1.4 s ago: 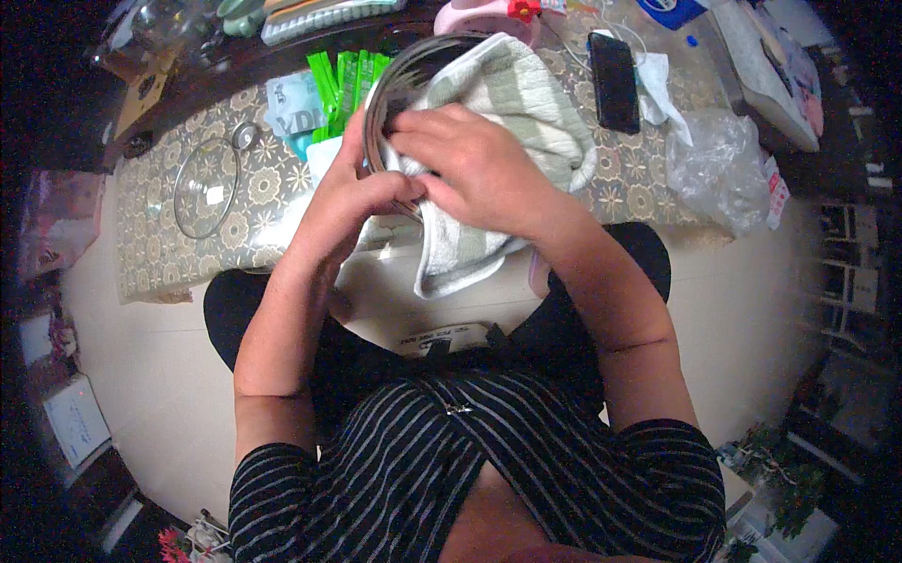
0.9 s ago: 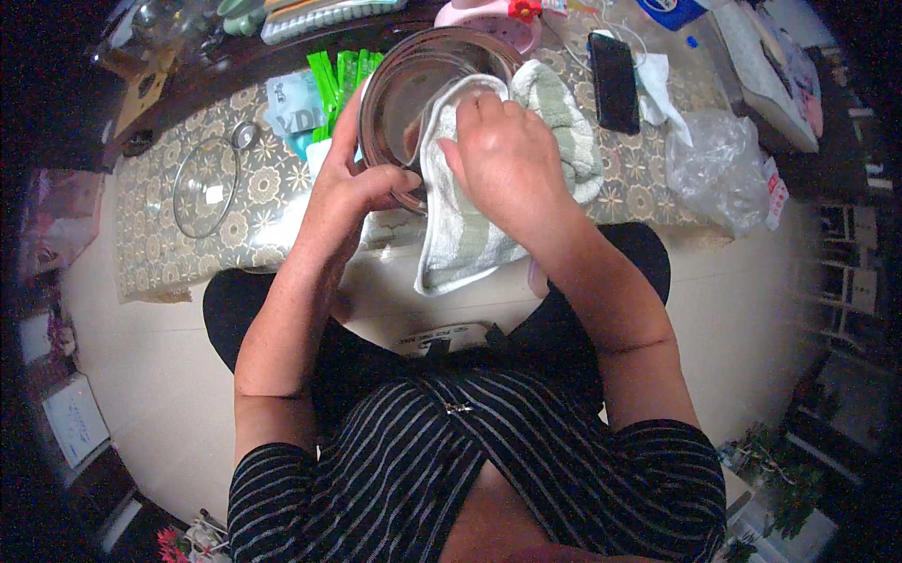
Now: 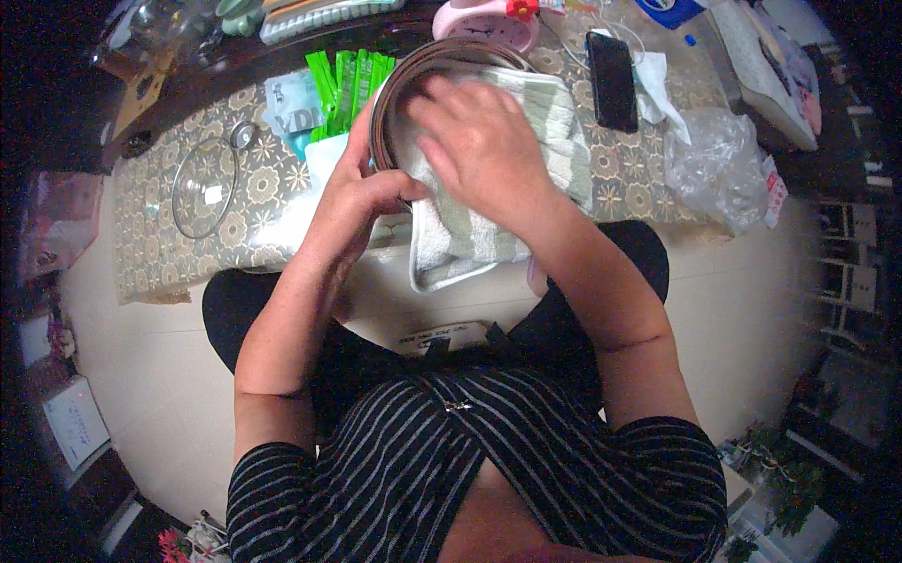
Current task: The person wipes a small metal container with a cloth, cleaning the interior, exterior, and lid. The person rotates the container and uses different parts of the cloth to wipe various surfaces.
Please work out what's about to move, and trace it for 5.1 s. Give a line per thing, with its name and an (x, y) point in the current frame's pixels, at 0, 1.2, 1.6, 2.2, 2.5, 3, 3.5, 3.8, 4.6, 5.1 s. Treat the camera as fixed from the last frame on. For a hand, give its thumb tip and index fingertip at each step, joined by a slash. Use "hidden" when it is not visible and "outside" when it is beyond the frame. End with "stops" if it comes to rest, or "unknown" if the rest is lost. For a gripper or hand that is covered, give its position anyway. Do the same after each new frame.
steel container with yellow base: (448, 113) (431, 100) (452, 101) (436, 100) (449, 107) (432, 93) (450, 110) (425, 86) (370, 84) (359, 68)
green and white striped cloth: (496, 176) (477, 189) (480, 182) (466, 160) (463, 190) (450, 197) (464, 190) (454, 200) (452, 147) (456, 126)
left hand: (412, 186)/(390, 100) (385, 120)/(364, 89) (390, 124)/(387, 105) (378, 121)/(382, 105) (399, 128)/(389, 99) (372, 116)/(366, 93) (400, 129)/(388, 92) (371, 114)/(344, 80) (295, 90)/(322, 82) (309, 137)/(350, 123)
right hand: (426, 142)/(421, 110) (452, 148)/(460, 122) (411, 170)/(405, 141) (418, 189)/(409, 166) (434, 132)/(435, 85) (415, 152)/(419, 117) (433, 132)/(436, 86) (408, 165)/(434, 157) (475, 114)/(446, 104) (461, 139)/(446, 59)

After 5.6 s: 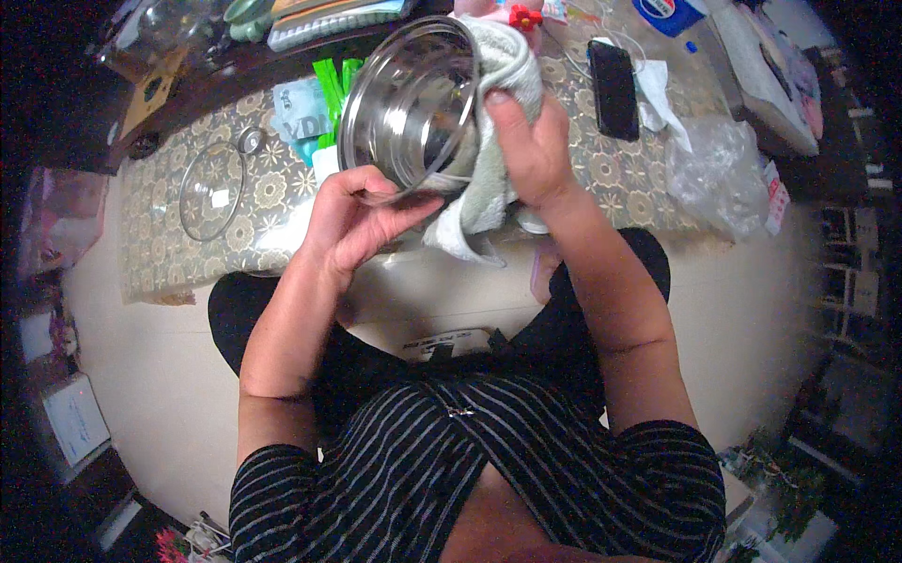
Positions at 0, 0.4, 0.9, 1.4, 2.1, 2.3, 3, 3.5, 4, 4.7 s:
steel container with yellow base: (411, 110) (397, 102) (398, 104) (430, 155) (445, 176) (422, 131) (418, 124) (404, 140) (414, 123) (422, 132)
green and white striped cloth: (493, 141) (464, 142) (454, 151) (480, 195) (504, 199) (482, 162) (465, 174) (446, 145) (458, 171) (477, 173)
left hand: (381, 185)/(422, 159) (372, 167)/(412, 147) (376, 171)/(414, 153) (392, 168)/(409, 157) (430, 195)/(422, 198) (393, 141)/(401, 149) (378, 130)/(397, 152) (361, 125)/(379, 117) (369, 137)/(387, 138) (385, 137)/(394, 163)
right hand: (484, 100)/(485, 59) (432, 159)/(478, 50) (422, 169)/(453, 48) (481, 206)/(487, 149) (501, 151)/(494, 107) (484, 72)/(506, 34) (475, 96)/(465, 53) (387, 169)/(394, 136) (469, 92)/(471, 50) (482, 76)/(489, 47)

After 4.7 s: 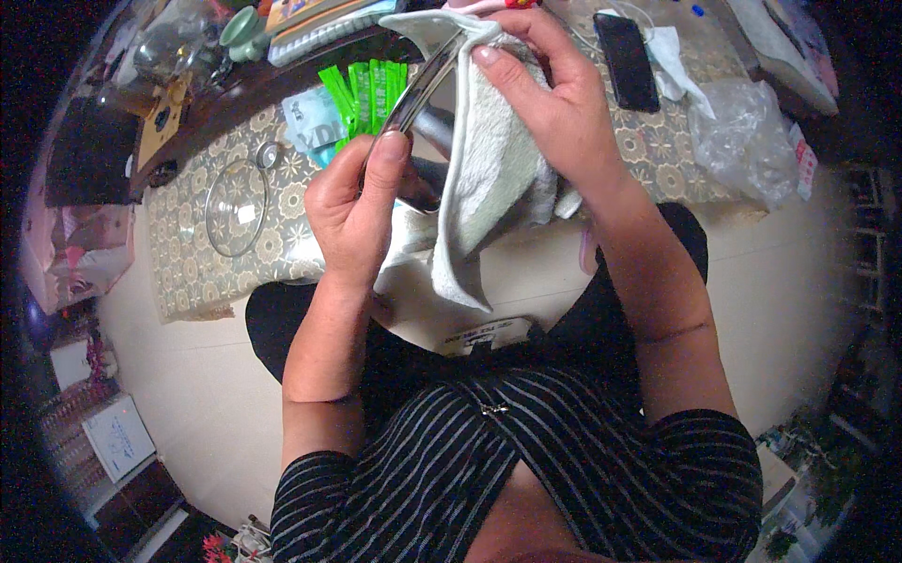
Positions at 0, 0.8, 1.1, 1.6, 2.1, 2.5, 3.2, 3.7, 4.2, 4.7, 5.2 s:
steel container with yellow base: (430, 127) (427, 119) (404, 126) (402, 128) (418, 142) (427, 145) (456, 192) (416, 195) (432, 145) (426, 165) (404, 153)
green and white striped cloth: (493, 162) (505, 153) (461, 162) (454, 164) (478, 161) (488, 166) (533, 177) (456, 165) (501, 163) (475, 169) (450, 161)
left hand: (393, 137)/(407, 161) (374, 142)/(395, 133) (353, 125)/(374, 120) (358, 132)/(377, 124) (368, 125)/(391, 141) (381, 130)/(402, 152) (427, 186)/(435, 193) (402, 144)/(416, 142) (407, 152)/(412, 154) (390, 148)/(409, 162) (356, 124)/(387, 143)
right hand: (483, 62)/(484, 32) (488, 55)/(483, 31) (458, 107)/(459, 71) (458, 118)/(446, 90) (463, 100)/(445, 78) (476, 78)/(468, 53) (489, 111)/(480, 94) (430, 151)/(413, 122) (472, 73)/(460, 51) (454, 104)/(440, 60) (436, 130)/(424, 78)

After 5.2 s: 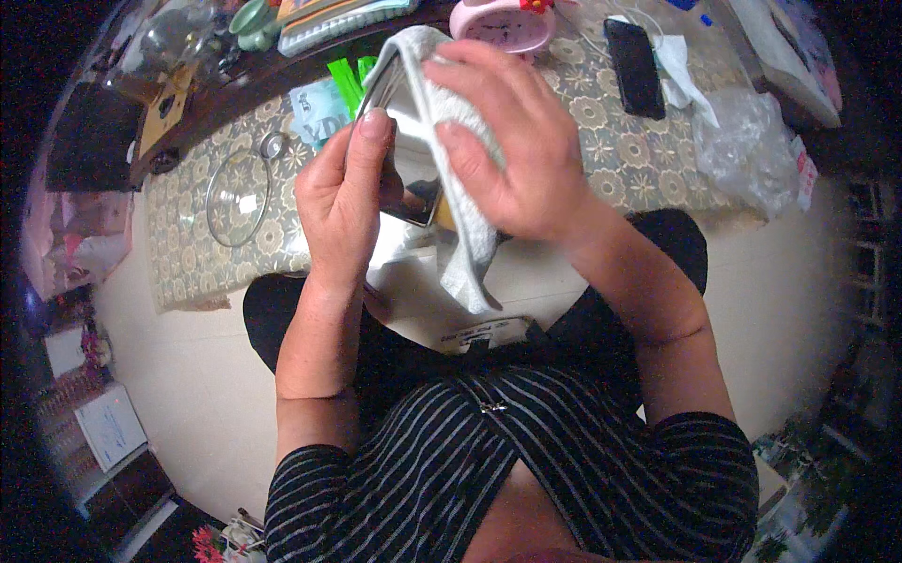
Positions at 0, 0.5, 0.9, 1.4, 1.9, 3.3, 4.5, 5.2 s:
steel container with yellow base: (416, 148) (403, 138) (423, 135) (417, 176) (412, 203) (451, 179) (427, 178) (451, 155)
green and white striped cloth: (462, 158) (451, 158) (491, 157) (463, 169) (459, 133) (566, 193) (475, 136) (526, 169)
left hand: (369, 116)/(398, 137) (361, 117)/(385, 132) (355, 114)/(390, 133) (402, 133)/(417, 155) (401, 140)/(416, 143) (309, 162)/(341, 161) (391, 130)/(408, 142) (423, 152)/(425, 159)
right hand: (450, 126)/(440, 74) (435, 157)/(446, 119) (482, 86)/(484, 69) (446, 137)/(442, 101) (436, 166)/(413, 133) (516, 72)/(483, 71) (450, 131)/(449, 99) (476, 70)/(470, 51)

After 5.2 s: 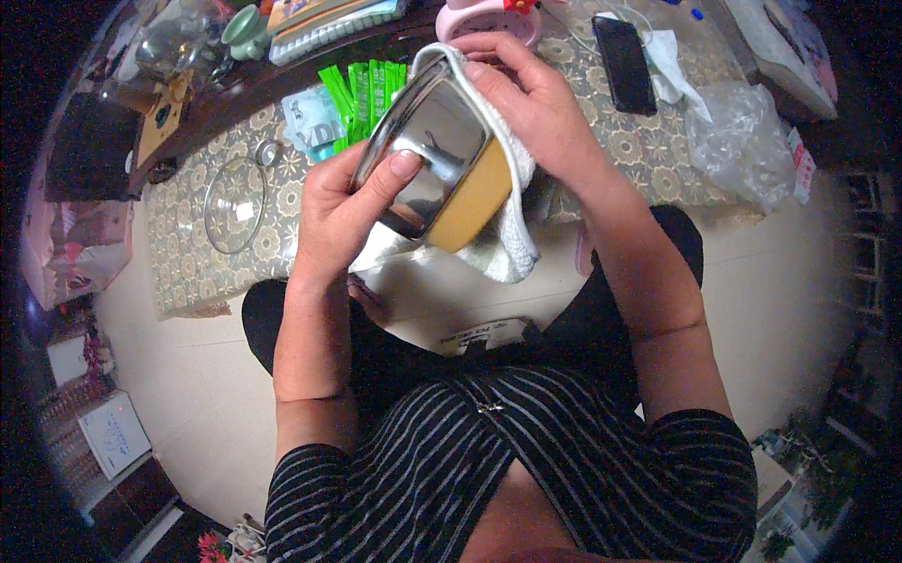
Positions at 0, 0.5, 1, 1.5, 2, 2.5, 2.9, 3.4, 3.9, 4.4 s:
steel container with yellow base: (437, 158) (424, 190) (428, 144) (426, 154) (424, 165) (416, 212) (443, 207) (449, 170) (457, 189) (443, 190)
green and white striped cloth: (513, 169) (464, 149) (518, 176) (427, 110) (481, 157) (479, 168) (516, 195) (555, 177) (531, 163) (516, 168)
left hand: (408, 156)/(413, 163) (406, 155)/(415, 163) (372, 148)/(384, 146) (337, 132)/(361, 127) (383, 159)/(399, 172) (394, 160)/(408, 182) (402, 178)/(413, 201) (337, 177)/(364, 180) (416, 179)/(408, 200) (386, 182)/(379, 206)
right hand: (460, 73)/(454, 55) (434, 125)/(426, 93) (476, 62)/(465, 63) (409, 205)/(403, 182) (462, 96)/(459, 59) (428, 159)/(405, 121) (481, 120)/(464, 105) (510, 64)/(484, 76) (482, 106)/(482, 83) (479, 102)/(470, 79)

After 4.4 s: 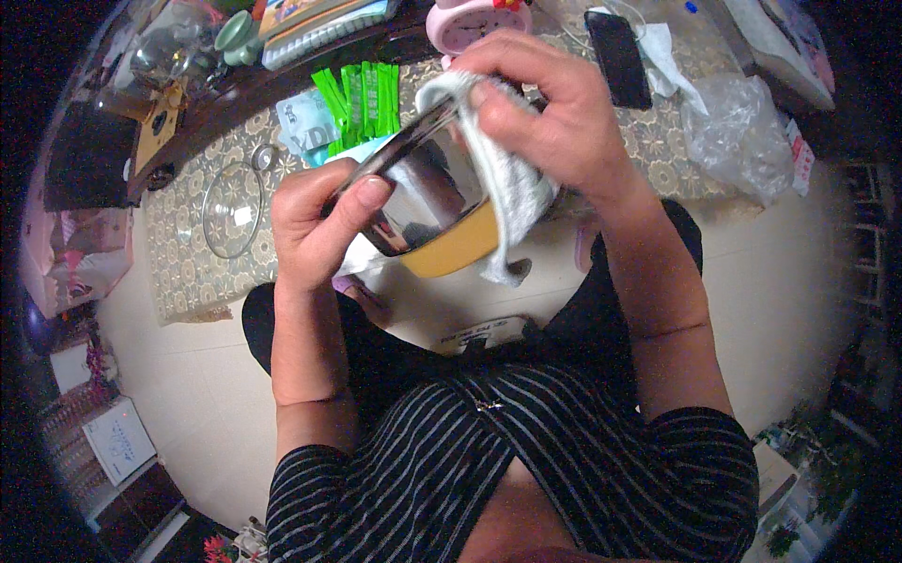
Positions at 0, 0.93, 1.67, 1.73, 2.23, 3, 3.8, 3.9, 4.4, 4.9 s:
steel container with yellow base: (434, 190) (420, 161) (370, 181) (367, 182) (381, 148) (394, 152) (414, 138) stops
green and white striped cloth: (507, 166) (483, 133) (415, 118) (427, 125) (443, 140) (453, 159) (493, 154) (502, 154) (435, 124) (482, 153)
left hand: (377, 185)/(372, 208) (361, 149)/(377, 161) (329, 141)/(341, 119) (331, 139)/(346, 128) (315, 132)/(342, 128) (341, 147)/(370, 146) (345, 165)/(367, 188) (344, 164)/(366, 188) (336, 145)/(352, 135) (373, 176)/(377, 199)
right hand: (468, 101)/(459, 78) (451, 86)/(444, 47) (400, 215)/(393, 198) (413, 184)/(412, 161) (440, 124)/(444, 98) (435, 113)/(425, 59) (470, 60)/(453, 35) (475, 49)/(452, 33) (382, 213)/(376, 116) (466, 69)/(451, 52)

